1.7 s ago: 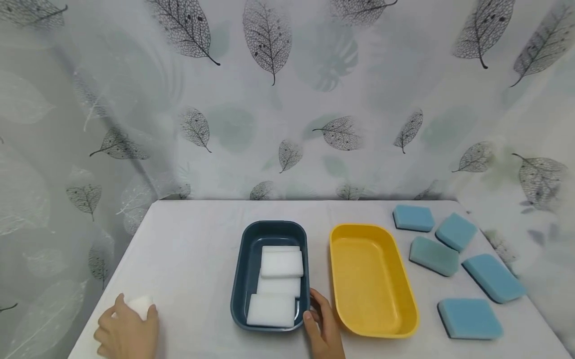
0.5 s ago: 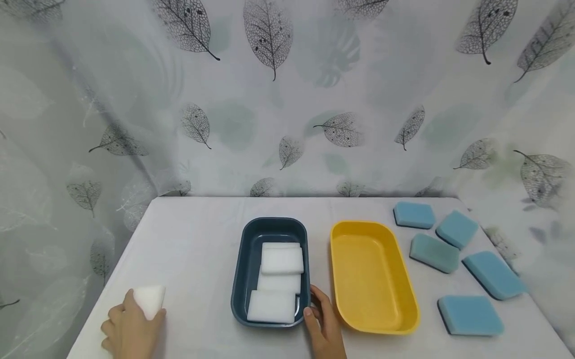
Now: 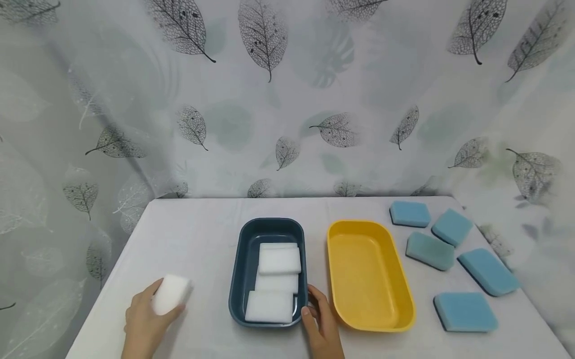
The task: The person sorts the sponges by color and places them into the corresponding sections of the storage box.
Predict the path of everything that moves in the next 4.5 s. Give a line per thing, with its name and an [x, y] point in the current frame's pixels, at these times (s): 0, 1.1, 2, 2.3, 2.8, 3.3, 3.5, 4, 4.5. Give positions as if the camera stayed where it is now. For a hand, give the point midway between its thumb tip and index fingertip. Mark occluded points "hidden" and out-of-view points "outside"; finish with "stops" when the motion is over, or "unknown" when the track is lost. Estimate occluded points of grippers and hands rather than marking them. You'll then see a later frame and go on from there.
white sponge: [170, 295] [204, 273] [260, 272] [266, 279] [275, 289] [273, 284] [270, 284] [253, 278] [246, 274]
dark blue tray: [269, 272] [269, 272] [269, 272] [269, 272] [269, 272] [264, 271] [261, 271] [252, 267] [246, 265]
left hand: [172, 295] [209, 272] [263, 274] [268, 282] [279, 293] [277, 288] [273, 287] [257, 281] [248, 277]
right hand: [306, 296] [307, 296] [306, 296] [306, 296] [304, 294] [301, 296] [297, 297] [285, 291] [278, 288]

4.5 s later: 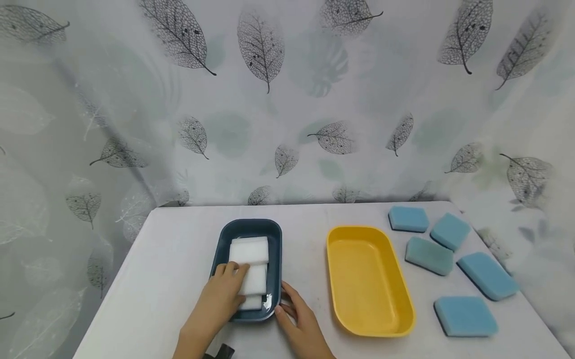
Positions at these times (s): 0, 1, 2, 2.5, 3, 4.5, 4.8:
gray-green sponge: [429, 256] [429, 256] [429, 256] [427, 256] [425, 248] [351, 250] [349, 251]
left hand: [249, 282] [303, 260] [336, 269] [333, 273] stops
right hand: [278, 292] [337, 272] [429, 236] [425, 253] [425, 250] [353, 253] [351, 257]

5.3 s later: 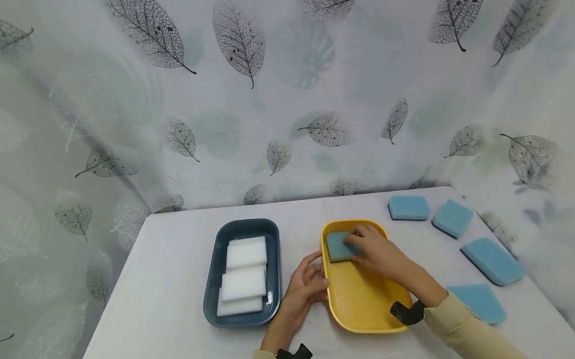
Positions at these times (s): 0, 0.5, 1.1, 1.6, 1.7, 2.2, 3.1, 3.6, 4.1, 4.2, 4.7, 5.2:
blue sponge: [409, 207] [409, 207] [409, 207] [409, 207] [409, 207] [410, 212] [408, 212] [400, 213] [377, 242] [376, 250] [363, 263] [360, 273]
right hand: [351, 252] [348, 254] [351, 254] [390, 221] [399, 220] [408, 217] [407, 215] [399, 216] [374, 244] [371, 252] [361, 266] [361, 278]

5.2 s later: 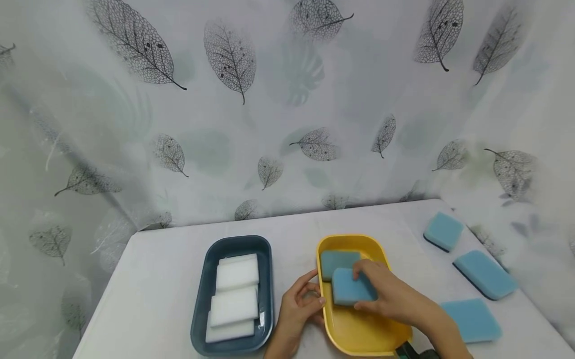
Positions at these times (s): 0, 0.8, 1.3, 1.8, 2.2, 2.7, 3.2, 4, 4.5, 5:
blue sponge: [354, 287] [347, 299] stops
right hand: [355, 293] [347, 305] [348, 302] [349, 300] [349, 303] [350, 303] [368, 279] [466, 252] [477, 262] [475, 257]

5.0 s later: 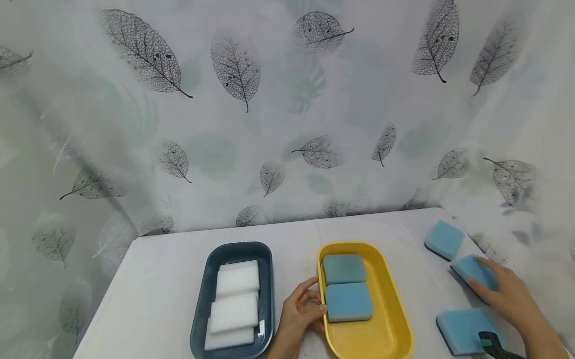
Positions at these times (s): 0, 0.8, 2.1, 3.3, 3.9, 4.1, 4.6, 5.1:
blue sponge: [479, 277] [431, 256] [358, 261] [347, 264] stops
right hand: [476, 265] [428, 250] [357, 262] [348, 263] [372, 251] [385, 242] [429, 220] [463, 228]

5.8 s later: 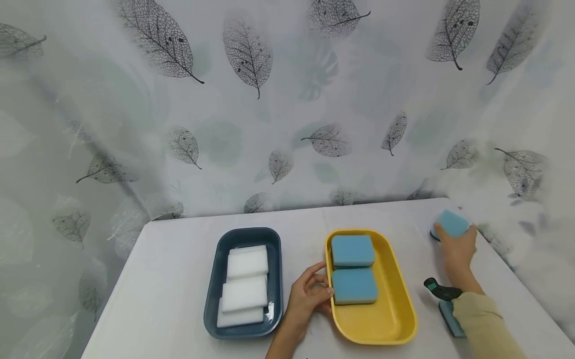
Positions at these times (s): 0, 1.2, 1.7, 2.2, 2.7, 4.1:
blue sponge: [451, 226] [453, 224] [434, 217] [422, 222] [398, 236] [359, 281]
right hand: [461, 224] [464, 224] [442, 216] [432, 223] [412, 238] [369, 282]

